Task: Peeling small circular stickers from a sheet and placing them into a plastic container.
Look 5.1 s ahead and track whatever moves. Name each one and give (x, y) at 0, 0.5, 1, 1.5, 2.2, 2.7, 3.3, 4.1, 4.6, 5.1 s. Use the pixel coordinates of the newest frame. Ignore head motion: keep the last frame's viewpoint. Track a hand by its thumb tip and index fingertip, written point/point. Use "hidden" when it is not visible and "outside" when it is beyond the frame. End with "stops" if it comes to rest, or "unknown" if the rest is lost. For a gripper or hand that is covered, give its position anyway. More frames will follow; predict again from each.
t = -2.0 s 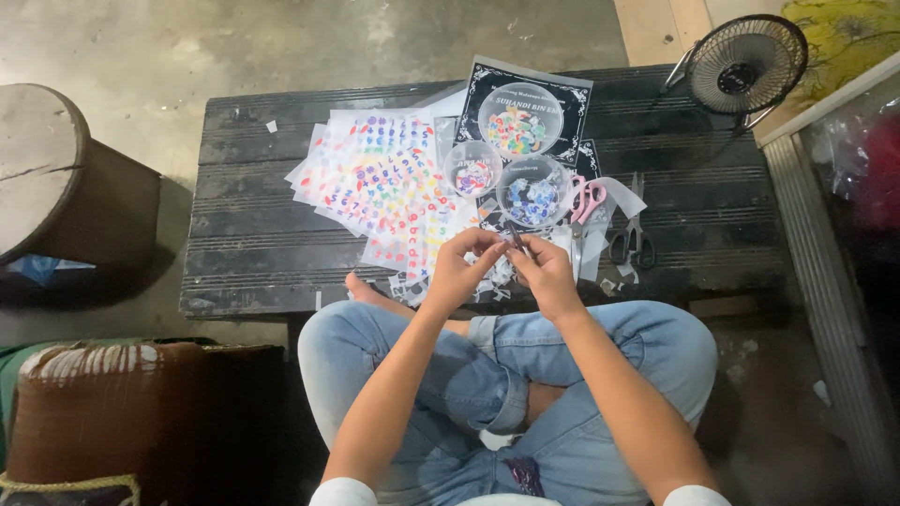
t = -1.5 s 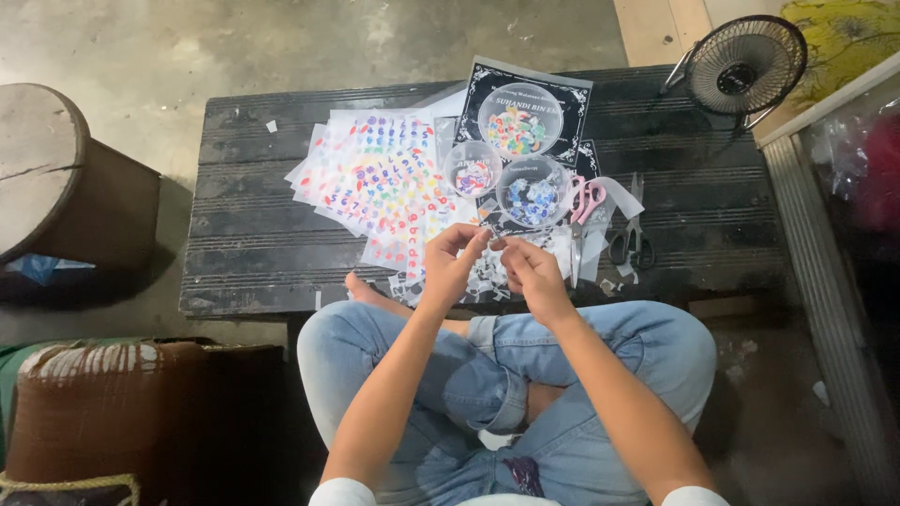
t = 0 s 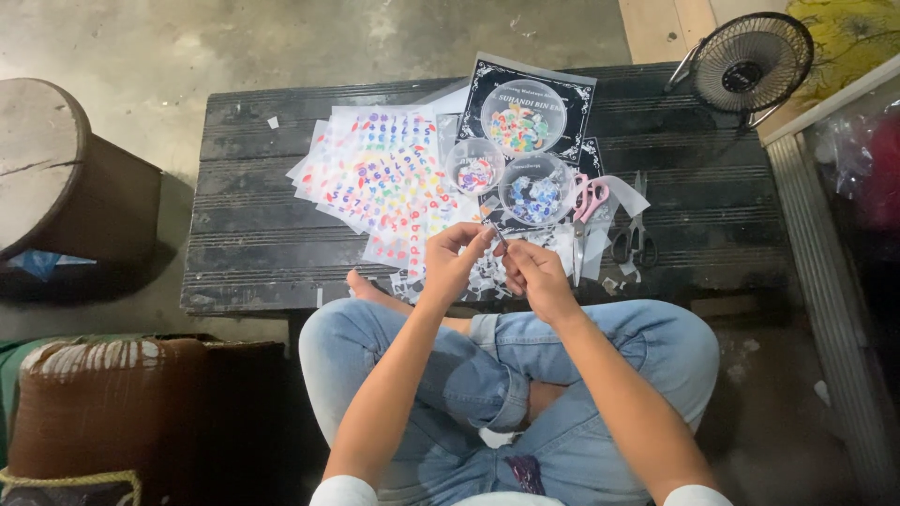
left hand: (492, 234)/(489, 232) (492, 232)/(490, 235) (491, 230)/(492, 236) (488, 225)/(490, 238) (490, 231)/(490, 239) (491, 233)/(494, 242) (484, 228)/(489, 241) (490, 235)/(490, 251) stops

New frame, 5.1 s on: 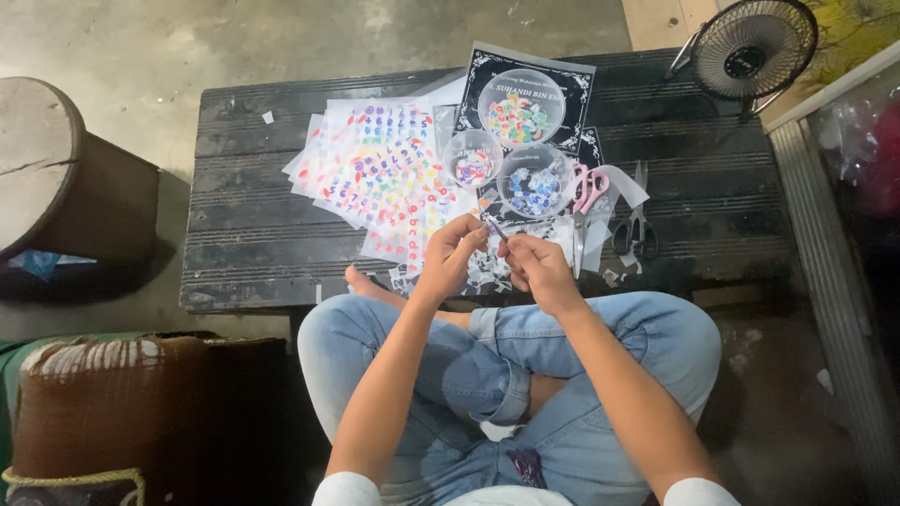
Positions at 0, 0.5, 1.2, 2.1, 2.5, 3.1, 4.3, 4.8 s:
small metal scissors: (501, 233) (509, 234) (525, 234) (503, 234) (502, 235) (501, 237) (512, 233) (528, 232)
small purple sticker cutout: (489, 226) (488, 225) (505, 241) (493, 232) (493, 233) (492, 234) (497, 235) (513, 249)
left hand: (486, 229)/(486, 245) (483, 229)/(483, 244) (500, 239)/(505, 245) (489, 234)/(488, 242) (488, 235)/(487, 245) (486, 235)/(485, 245) (490, 234)/(491, 244) (512, 253)/(511, 254)
right hand: (513, 242)/(504, 257) (519, 237)/(505, 248) (510, 243)/(510, 244) (512, 234)/(517, 266) (511, 238)/(519, 270) (513, 241)/(505, 258) (519, 229)/(510, 251) (514, 240)/(512, 243)

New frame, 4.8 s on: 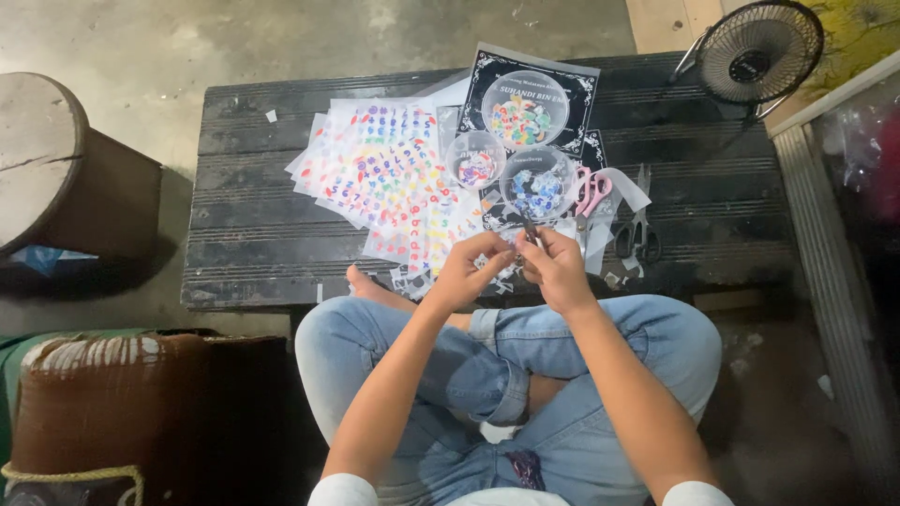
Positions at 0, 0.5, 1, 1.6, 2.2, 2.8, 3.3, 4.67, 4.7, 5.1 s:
small metal scissors: (532, 233) (534, 232) (531, 231) (554, 221) (526, 227) (523, 201) hidden (602, 215) (596, 211) (572, 216)
small purple sticker cutout: (516, 250) (518, 249) (513, 250) (502, 235) (490, 219) (501, 207) hidden hidden hidden hidden
left hand: (515, 254)/(514, 256) (513, 256)/(513, 256) (512, 256)/(512, 249) (496, 239)/(498, 238) (486, 227)/(486, 225) (490, 254)/(487, 247) (490, 280)/(482, 269) (427, 238)/(418, 234) (430, 238)/(421, 232) (441, 249)/(442, 245)
right hand: (517, 241)/(515, 244) (521, 240)/(522, 248) (522, 241)/(522, 248) (538, 227)/(526, 227) (521, 235)/(498, 223) (516, 206)/(501, 208) (485, 160)/(491, 167) (576, 216)/(573, 222) (575, 217)/(571, 223) (556, 218)/(552, 225)

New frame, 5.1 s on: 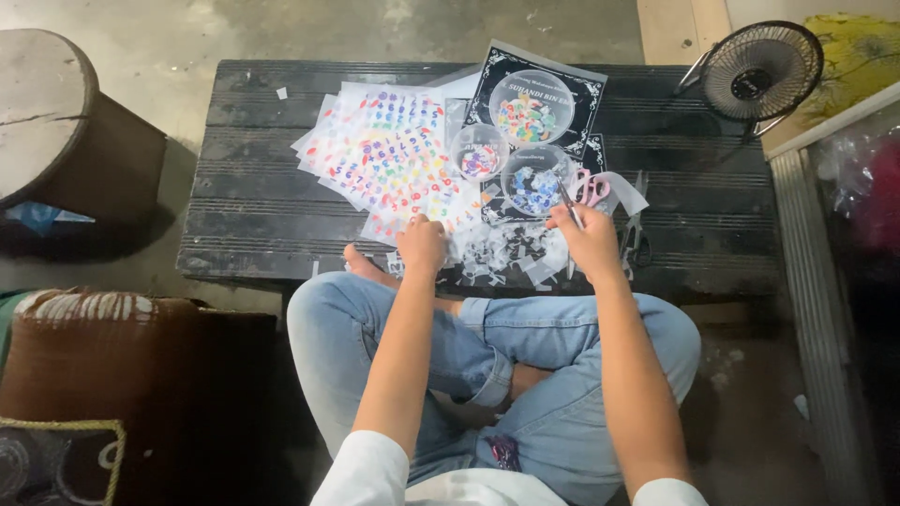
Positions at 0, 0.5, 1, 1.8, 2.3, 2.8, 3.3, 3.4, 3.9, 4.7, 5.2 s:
small metal scissors: (570, 209) (570, 209) (564, 210) (564, 213) (554, 217) (543, 221) (560, 212) (560, 211) (520, 234) (503, 222) (479, 234)
translucent white sticker paper strip: hidden (439, 216) (444, 211) (447, 214) (461, 208) (510, 214) (517, 224) (516, 225) (495, 248) (467, 206) (464, 201)
left hand: (439, 237)/(441, 233) (446, 239)/(438, 231) (441, 233)/(441, 235) (444, 240)/(441, 235) (454, 204)/(449, 201) (487, 226)/(491, 219) (498, 250)/(501, 240) (495, 247)/(501, 239) (490, 233)/(490, 224) (459, 213)/(458, 212) (452, 209)/(452, 208)
right hand: (554, 210)/(550, 217) (551, 211)/(548, 222) (549, 213)/(548, 223) (550, 213)/(548, 215) (536, 212)/(537, 216) (511, 226)/(513, 225) (533, 210)/(531, 219) (532, 210)/(533, 217) (498, 241)/(500, 245) (515, 227)/(499, 226) (492, 242)/(472, 234)

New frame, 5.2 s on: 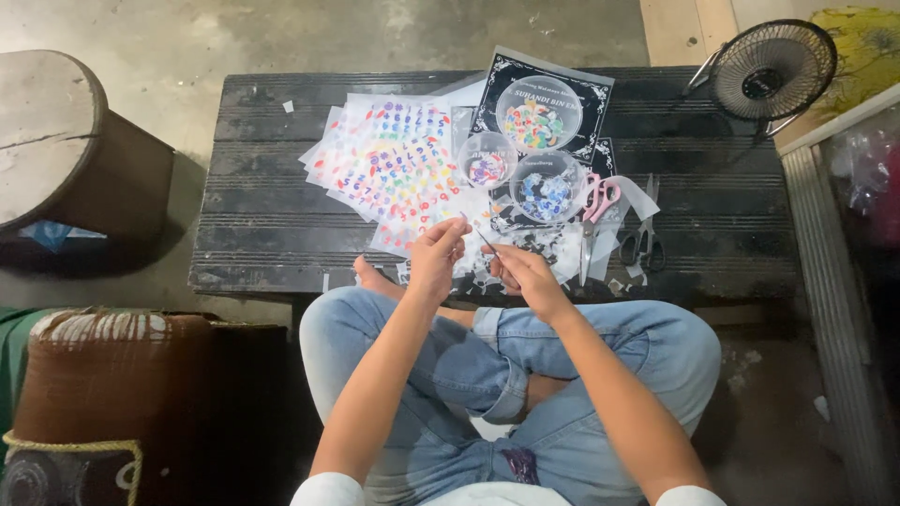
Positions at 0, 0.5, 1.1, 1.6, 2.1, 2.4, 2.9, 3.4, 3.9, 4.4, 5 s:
left hand: (462, 221)/(462, 220) (476, 230)/(475, 228) (480, 232)/(478, 230) (482, 233)/(481, 231) (486, 237)/(485, 235) (485, 237)/(484, 237) (489, 240)/(486, 241) (485, 241)/(482, 240) (469, 222)/(472, 220) (451, 215)/(453, 218) (467, 222)/(466, 220)
right hand: (504, 254)/(484, 246) (503, 251)/(485, 240) (504, 249)/(485, 262) (502, 247)/(484, 256) (504, 248)/(485, 251) (505, 245)/(490, 264) (507, 246)/(489, 250) (507, 247)/(492, 258) (506, 255)/(487, 257) stops

